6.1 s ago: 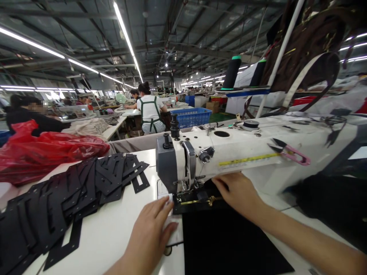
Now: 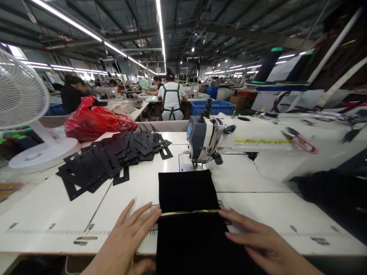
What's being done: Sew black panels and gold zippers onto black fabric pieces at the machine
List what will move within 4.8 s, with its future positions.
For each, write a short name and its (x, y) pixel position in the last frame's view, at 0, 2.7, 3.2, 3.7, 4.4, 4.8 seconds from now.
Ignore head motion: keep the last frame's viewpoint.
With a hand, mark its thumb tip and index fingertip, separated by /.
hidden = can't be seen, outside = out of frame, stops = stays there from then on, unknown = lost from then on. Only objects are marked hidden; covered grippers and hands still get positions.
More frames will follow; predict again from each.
black fabric piece with gold zipper and panel: (190, 218) (365, 209) stops
black fabric piece with gold zipper: hidden (295, 211) (221, 211) (231, 207) (229, 211) (237, 221)
right hand: (244, 238)/(221, 236) (297, 208)/(288, 199) (242, 211)/(234, 204) (243, 202)/(237, 190) (248, 185)/(241, 185) (261, 214)/(247, 200)

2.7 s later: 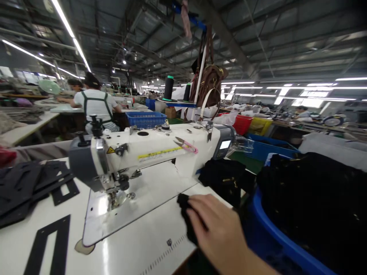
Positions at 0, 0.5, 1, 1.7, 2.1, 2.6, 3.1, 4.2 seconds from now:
black fabric piece with gold zipper: (190, 218) (136, 258) (126, 263) (136, 260) (145, 269) (146, 247) (145, 250) (139, 252)
right hand: (190, 214)/(187, 206) (157, 242)/(152, 236) (141, 244)/(140, 226) (158, 207)/(155, 208) (167, 239)/(154, 230) (180, 208)/(174, 200) (145, 210)/(153, 212) (150, 194)/(155, 197)

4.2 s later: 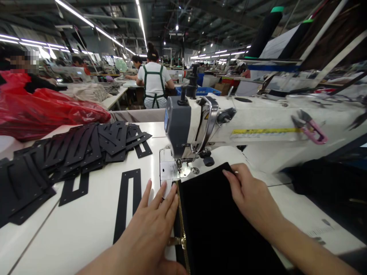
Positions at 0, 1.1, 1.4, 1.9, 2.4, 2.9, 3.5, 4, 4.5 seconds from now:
black fabric piece with gold zipper: (215, 225) (214, 229) (213, 223) (212, 226) (217, 233) (217, 210) (220, 202) (222, 206) (212, 185)
black slotted rectangular panel: (129, 214) (129, 214) (129, 214) (138, 242) (152, 238) (185, 212) (183, 203) (189, 209) (187, 192)
left hand: outside/(183, 197) outside/(193, 264) outside/(187, 218) (118, 270)/(143, 241) (141, 214)/(159, 198) (178, 204)/(186, 196) (180, 205)/(190, 194) (185, 202)/(189, 195) (184, 182)/(187, 178)
right hand: (223, 173)/(225, 177) (199, 229)/(184, 202) (192, 222)/(178, 198) (187, 205)/(177, 191) (195, 204)/(182, 188) (198, 204)/(184, 184) (193, 212)/(180, 183) (203, 211)/(184, 192) (199, 189)/(182, 176)

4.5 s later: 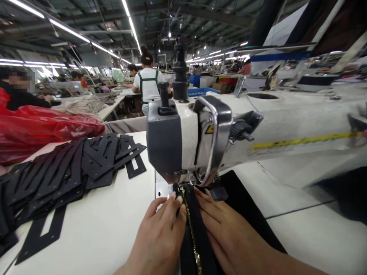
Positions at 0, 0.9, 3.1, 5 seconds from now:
black fabric piece with gold zipper: (227, 222) (228, 216) (236, 234) (225, 206)
black slotted rectangular panel: (192, 231) (192, 225) (194, 234) (189, 204)
left hand: (186, 222)/(190, 208) (185, 222)/(190, 209) (185, 239)/(191, 225) (175, 209)/(190, 198)

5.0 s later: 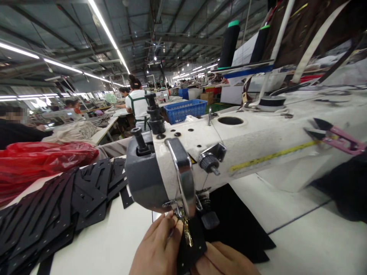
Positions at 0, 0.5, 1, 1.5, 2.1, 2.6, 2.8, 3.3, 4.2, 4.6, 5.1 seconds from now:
black fabric piece with gold zipper: (227, 229) (219, 222) (221, 227) (229, 228) (225, 232) (227, 226) (226, 223) (224, 209) (219, 204) stops
black slotted rectangular panel: (189, 233) (185, 231) (193, 236) (190, 239) (187, 234) (188, 227) (187, 225) (187, 222) (186, 219) (181, 222) (180, 219)
left hand: (175, 241)/(189, 225) (174, 263)/(186, 229) (181, 249)/(192, 244) (176, 262)/(193, 245) (182, 270)/(192, 254) (184, 266)/(191, 250) (183, 258)/(191, 243) (179, 231)/(183, 229) (176, 233)/(182, 230) (175, 233)/(183, 231) (177, 228)/(181, 230)

